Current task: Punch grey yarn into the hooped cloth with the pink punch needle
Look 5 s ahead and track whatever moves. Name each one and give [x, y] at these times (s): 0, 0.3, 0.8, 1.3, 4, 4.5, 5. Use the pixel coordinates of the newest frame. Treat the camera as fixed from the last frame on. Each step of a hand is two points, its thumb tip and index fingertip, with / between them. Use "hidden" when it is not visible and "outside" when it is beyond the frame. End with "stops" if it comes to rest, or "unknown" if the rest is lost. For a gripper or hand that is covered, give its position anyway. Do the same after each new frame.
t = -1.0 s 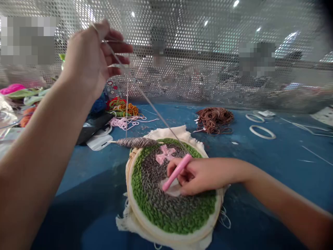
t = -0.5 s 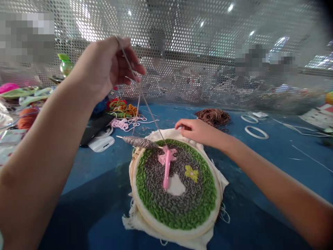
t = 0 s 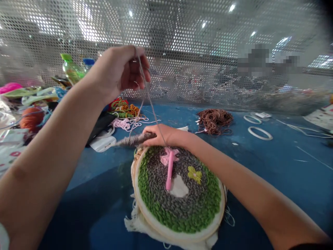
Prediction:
spool of grey yarn: [135, 140] [171, 120] [180, 115] [198, 111] hidden hidden [196, 100]
left hand: [140, 54]/[146, 67] [151, 93]/[150, 94] [171, 124]/[169, 122] [153, 111]/[153, 110] [203, 124]/[184, 137] unknown
right hand: [145, 144]/[144, 139] [179, 124]/[175, 120] [194, 115]/[183, 111] [209, 114]/[203, 110] unknown

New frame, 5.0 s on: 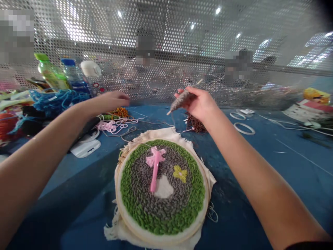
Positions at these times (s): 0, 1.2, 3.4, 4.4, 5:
wooden embroidery hoop with stitched cloth: [162, 187] [162, 187] hidden [165, 180] [166, 180]
pink punch needle: [155, 173] [155, 173] [155, 173] [180, 158] [181, 158]
spool of grey yarn: [181, 100] [178, 99] [169, 114] stops
right hand: [188, 89]/[187, 90] [189, 89]/[189, 91] [165, 138]/[166, 146] [173, 152]/[174, 160] [172, 152]/[173, 163]

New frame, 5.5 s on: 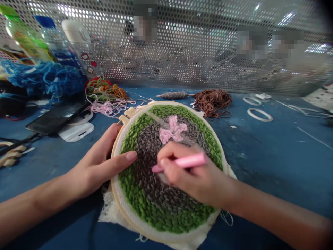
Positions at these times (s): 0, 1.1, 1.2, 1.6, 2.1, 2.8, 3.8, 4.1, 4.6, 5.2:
pink punch needle: [180, 164] [201, 142] [195, 149] [201, 140] [203, 135] [191, 162] [197, 182] [218, 133] [200, 151] [203, 140]
left hand: [141, 151]/[133, 141] [137, 159]/[130, 142] [137, 158]/[131, 142] [136, 159]/[131, 140] [136, 155]/[130, 144] [134, 157]/[128, 144] [126, 155]/[126, 146] [130, 152]/[127, 143] stops
right hand: [164, 159]/[167, 168] [188, 135]/[189, 148] [176, 148]/[178, 161] [188, 133]/[189, 147] [193, 128]/[195, 142] [175, 154]/[181, 164] [178, 164]/[184, 172] [205, 125]/[208, 141] [179, 157]/[187, 167] [184, 145]/[187, 155]

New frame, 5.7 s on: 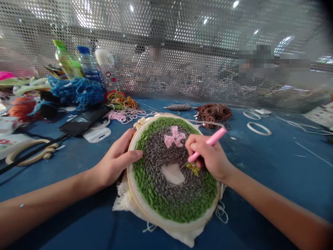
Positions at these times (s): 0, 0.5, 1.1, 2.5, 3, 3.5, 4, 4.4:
pink punch needle: [206, 145] [210, 142] [212, 142] [195, 166] [193, 166] [194, 163] [193, 162] [202, 145]
right hand: [191, 146]/[194, 156] [196, 142]/[198, 152] [195, 143]/[198, 154] [181, 158]/[184, 166] [178, 158]/[180, 165] [178, 155]/[181, 162] [177, 155]/[180, 162] [185, 145]/[187, 154]

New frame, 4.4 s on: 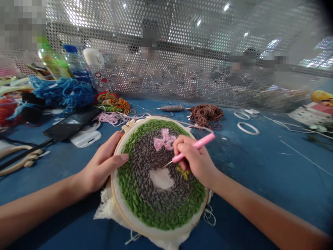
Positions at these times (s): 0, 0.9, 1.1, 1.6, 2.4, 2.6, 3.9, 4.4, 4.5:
pink punch needle: [191, 149] [193, 148] [186, 163] [184, 157] [183, 152] [182, 157] [188, 155] [187, 158] [176, 186]
right hand: [176, 149]/[177, 158] [178, 144]/[179, 155] [163, 162]/[166, 169] [163, 156]/[165, 167] [167, 147]/[169, 162] [160, 157]/[163, 167] [170, 151]/[174, 168] [169, 152]/[176, 171] [153, 177]/[161, 188]

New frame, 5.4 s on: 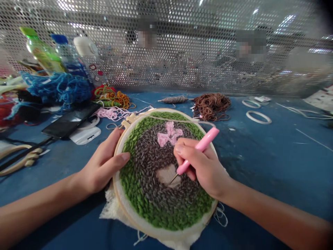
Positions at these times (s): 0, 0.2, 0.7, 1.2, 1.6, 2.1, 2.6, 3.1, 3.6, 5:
wooden embroidery hoop with stitched cloth: [166, 172] [166, 171] [164, 167] [165, 167] [165, 167] [168, 168] [168, 168] [168, 168] [168, 168] [163, 146]
pink punch needle: [196, 152] [187, 180] [201, 150] [185, 156] [184, 163] [182, 159] [180, 158] [181, 158] [181, 153] [202, 151]
left hand: [131, 151]/[135, 140] [132, 152]/[132, 143] [130, 145]/[129, 143] unknown
right hand: [173, 149]/[184, 169] [159, 174]/[171, 186] [176, 146]/[187, 166] [163, 157]/[171, 171] [162, 166]/[169, 176] [162, 164]/[170, 174] [162, 163]/[169, 171] [162, 163]/[166, 171] [164, 154]/[173, 167] [173, 150]/[178, 163]

